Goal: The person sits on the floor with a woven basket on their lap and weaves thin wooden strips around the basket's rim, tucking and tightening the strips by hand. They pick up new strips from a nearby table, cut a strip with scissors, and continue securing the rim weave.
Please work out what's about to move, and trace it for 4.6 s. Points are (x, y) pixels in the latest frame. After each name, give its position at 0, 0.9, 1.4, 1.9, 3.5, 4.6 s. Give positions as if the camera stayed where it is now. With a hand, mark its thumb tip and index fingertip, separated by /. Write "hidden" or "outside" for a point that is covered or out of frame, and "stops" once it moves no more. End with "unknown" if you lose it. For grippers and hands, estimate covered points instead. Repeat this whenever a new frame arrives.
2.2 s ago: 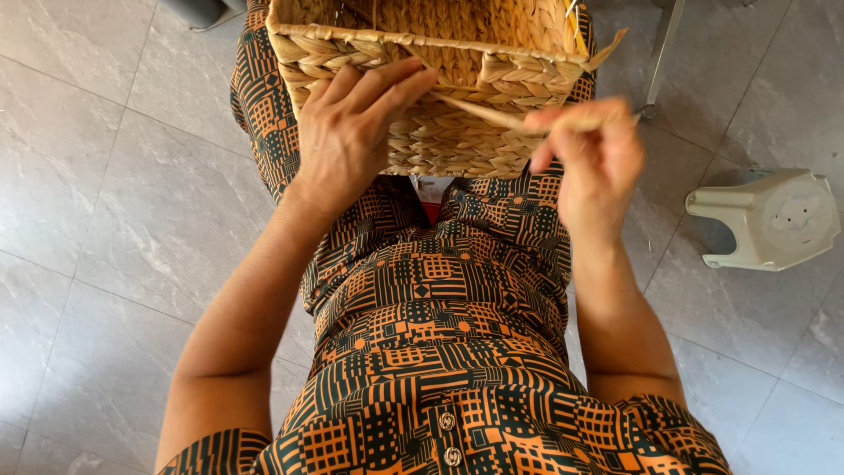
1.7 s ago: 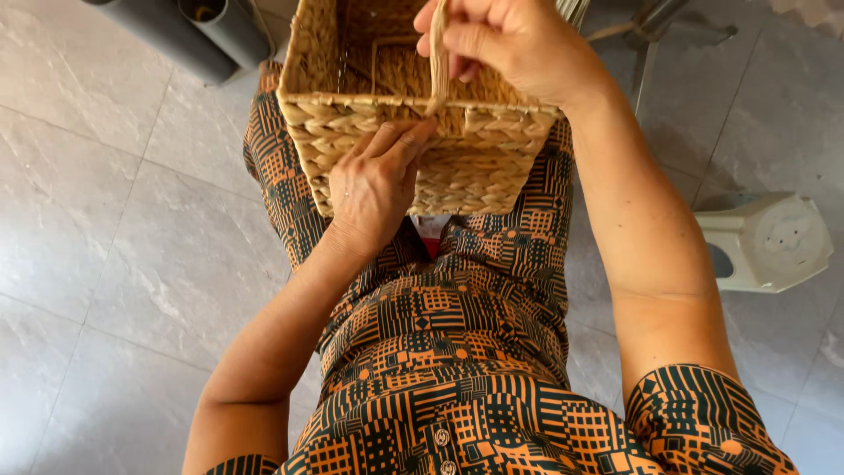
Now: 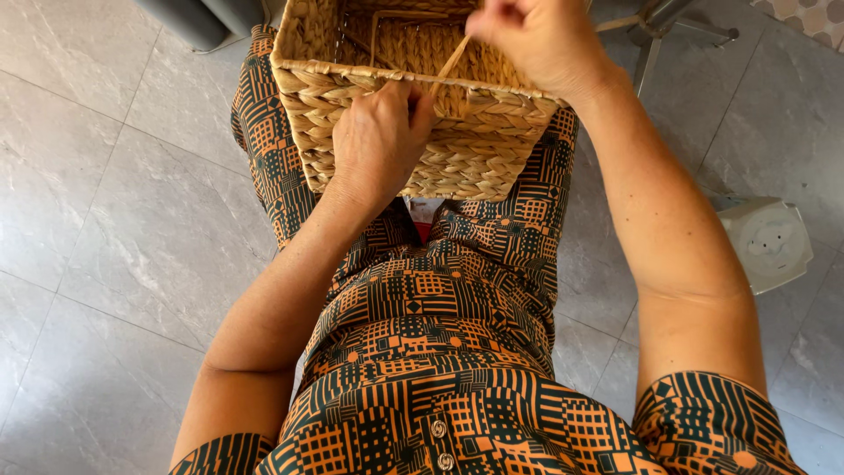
thin tan weaving strip: (451, 62) (447, 74) (445, 86) (458, 92) (439, 76) (448, 74)
left hand: (430, 98)/(412, 111) (432, 130)/(416, 109) (424, 126)/(424, 113) (429, 100)/(421, 118) (437, 113)/(449, 97) (454, 129)/(447, 129)
right hand: (486, 26)/(484, 8) (443, 75)/(435, 79) (448, 92)/(435, 86) (493, 65)/(513, 53) (455, 60)/(431, 51) (463, 52)/(456, 61)

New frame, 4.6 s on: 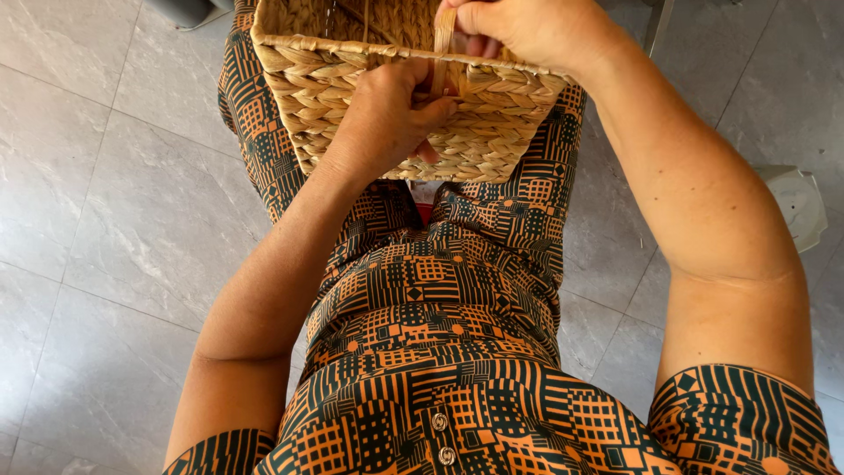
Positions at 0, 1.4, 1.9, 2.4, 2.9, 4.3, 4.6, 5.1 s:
thin tan weaving strip: (443, 40) (453, 70) (472, 128) (452, 88) (432, 50) (457, 71) (456, 74) (462, 84)
left hand: (452, 101)/(444, 102) (434, 64)/(433, 94) (428, 90)/(429, 84) (433, 111)/(438, 86) (456, 97)/(448, 78) (458, 108)/(438, 82) (455, 112)/(431, 82) (451, 97)/(447, 92)
right hand: (460, 14)/(453, 24) (464, 108)/(459, 97) (515, 175)/(518, 174) (431, 116)/(432, 109) (451, 37)/(429, 25) (454, 58)/(446, 57) (454, 69)/(443, 65) (461, 80)/(453, 71)

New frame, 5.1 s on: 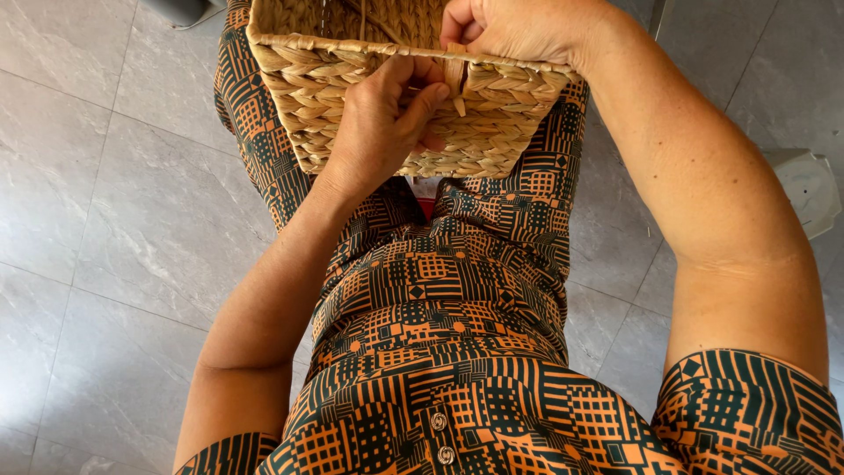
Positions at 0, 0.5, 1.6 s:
thin tan weaving strip: (455, 75) (458, 70) (494, 111)
right hand: (454, 70)/(446, 61) (481, 31)/(487, 21) (552, 128)/(559, 124)

